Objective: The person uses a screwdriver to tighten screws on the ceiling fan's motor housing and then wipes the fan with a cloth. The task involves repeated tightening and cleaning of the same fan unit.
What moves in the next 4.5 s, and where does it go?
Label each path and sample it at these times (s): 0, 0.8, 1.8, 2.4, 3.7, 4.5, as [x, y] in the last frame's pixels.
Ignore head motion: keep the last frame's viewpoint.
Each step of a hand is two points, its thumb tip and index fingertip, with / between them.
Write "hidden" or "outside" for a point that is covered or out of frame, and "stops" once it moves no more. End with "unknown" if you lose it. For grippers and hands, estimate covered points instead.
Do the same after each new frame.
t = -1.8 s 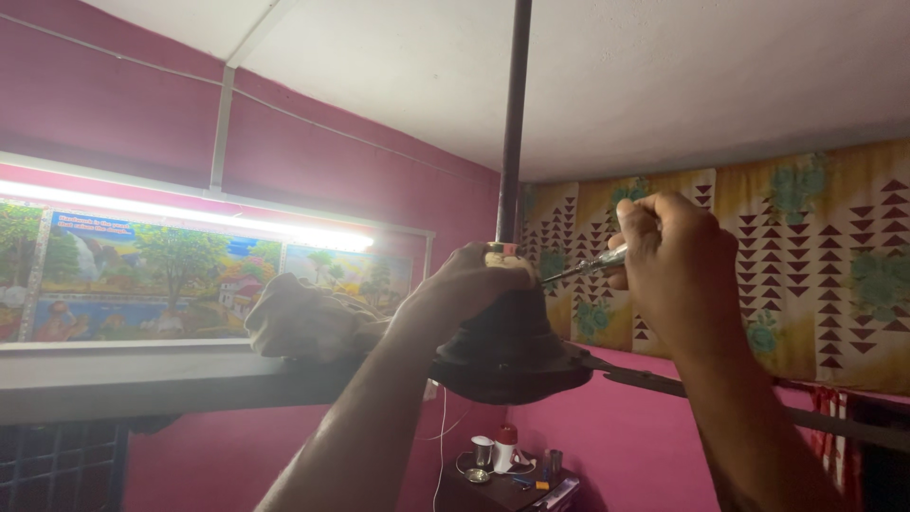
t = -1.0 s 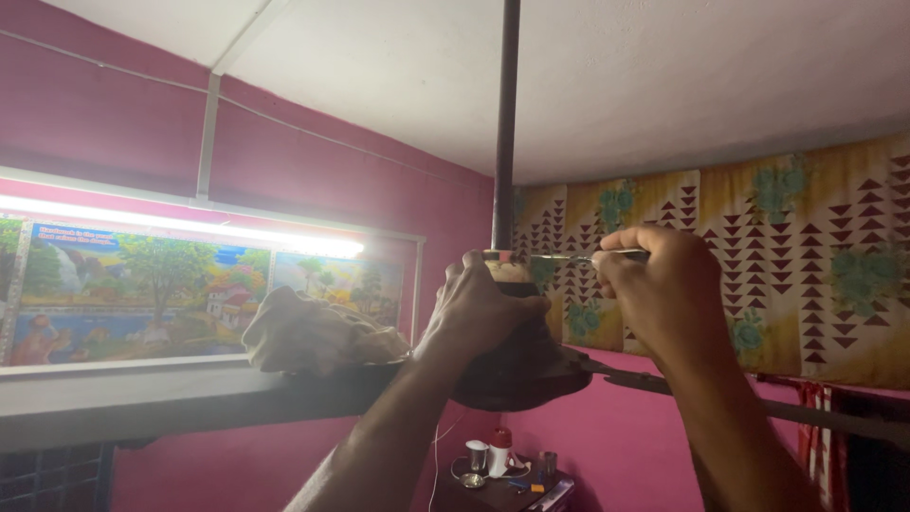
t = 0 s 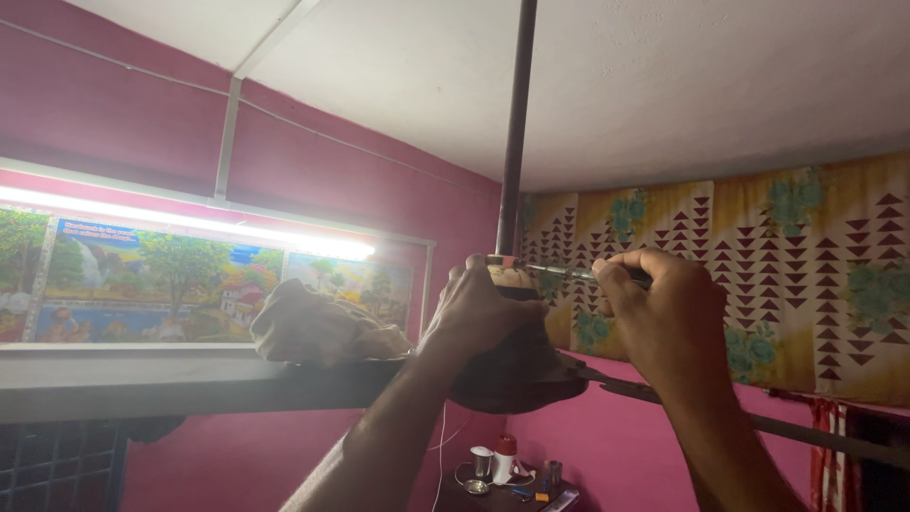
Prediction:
slim tester screwdriver: [586, 274] [583, 272] [579, 270] [573, 277] [566, 282] [565, 282]
right hand: [601, 266]/[608, 273] [598, 262]/[604, 269] [589, 285]/[605, 280] [571, 287]/[589, 267] [559, 292]/[574, 272] [562, 296]/[578, 280]

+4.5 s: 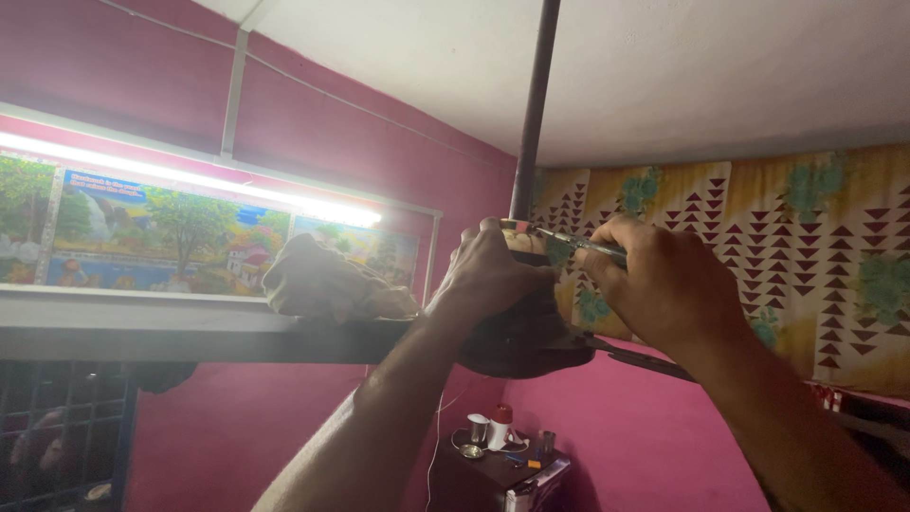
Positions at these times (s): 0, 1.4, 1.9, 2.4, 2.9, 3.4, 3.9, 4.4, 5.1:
right hand: [583, 259]/[599, 244] [575, 259]/[590, 240] [578, 243]/[592, 240] [579, 255]/[597, 258] [569, 251]/[585, 240] [563, 250]/[575, 237] [576, 253]/[582, 238] [585, 249]/[583, 231] [567, 247]/[567, 223]

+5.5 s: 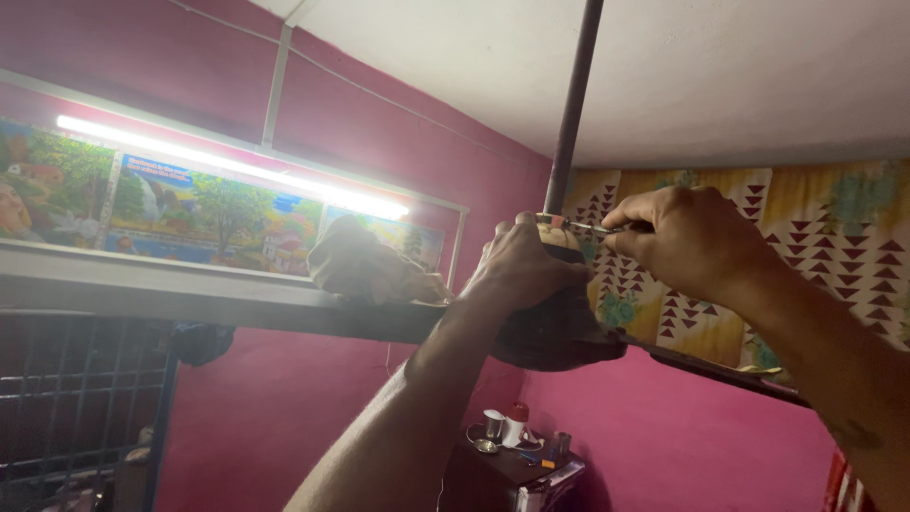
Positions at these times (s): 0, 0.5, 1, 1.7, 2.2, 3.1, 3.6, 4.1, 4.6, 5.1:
left hand: [593, 279]/[537, 227] [594, 279]/[534, 223] [594, 278]/[536, 220] [593, 277]/[536, 218] [587, 273]/[542, 226] [581, 263]/[561, 247] [586, 244]/[573, 239] [589, 267]/[564, 242] [594, 271]/[563, 233] [587, 274]/[567, 248]
right hand: [614, 245]/[615, 233] [608, 248]/[607, 226] [608, 248]/[610, 231] [610, 246]/[613, 226] [632, 243]/[625, 225] [624, 240]/[628, 229] [621, 246]/[631, 241] [627, 240]/[637, 244] [635, 249]/[635, 233] [623, 234]/[626, 231]

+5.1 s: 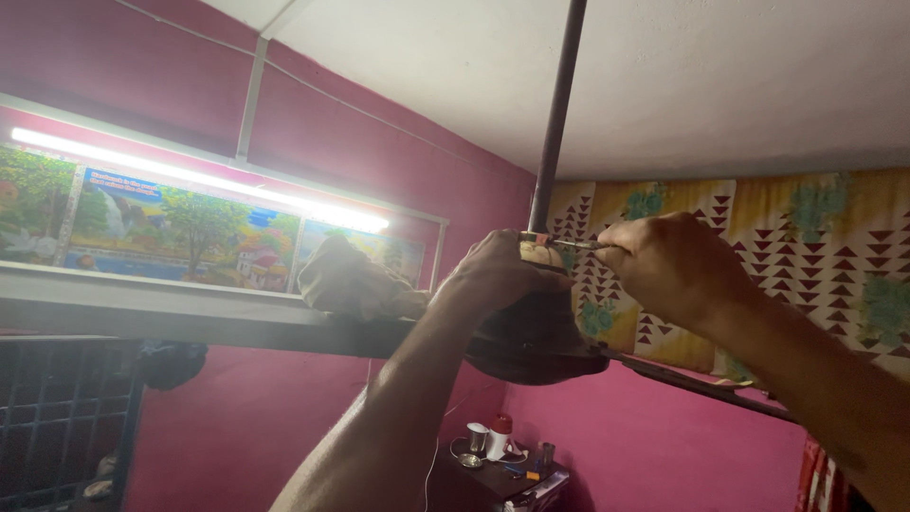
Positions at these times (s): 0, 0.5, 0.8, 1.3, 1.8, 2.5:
slim tester screwdriver: [599, 246] [600, 247] [638, 240] [644, 268] [588, 232] [637, 245]
left hand: [567, 287]/[547, 261] [570, 284]/[548, 259] [551, 272]/[493, 225] [535, 297]/[528, 265] [556, 258]/[547, 234] [565, 274]/[566, 248]
right hand: [600, 247]/[603, 245] [606, 253]/[612, 262] [647, 259]/[659, 253] [645, 288]/[654, 247] [589, 255]/[604, 231] [630, 239]/[655, 230]

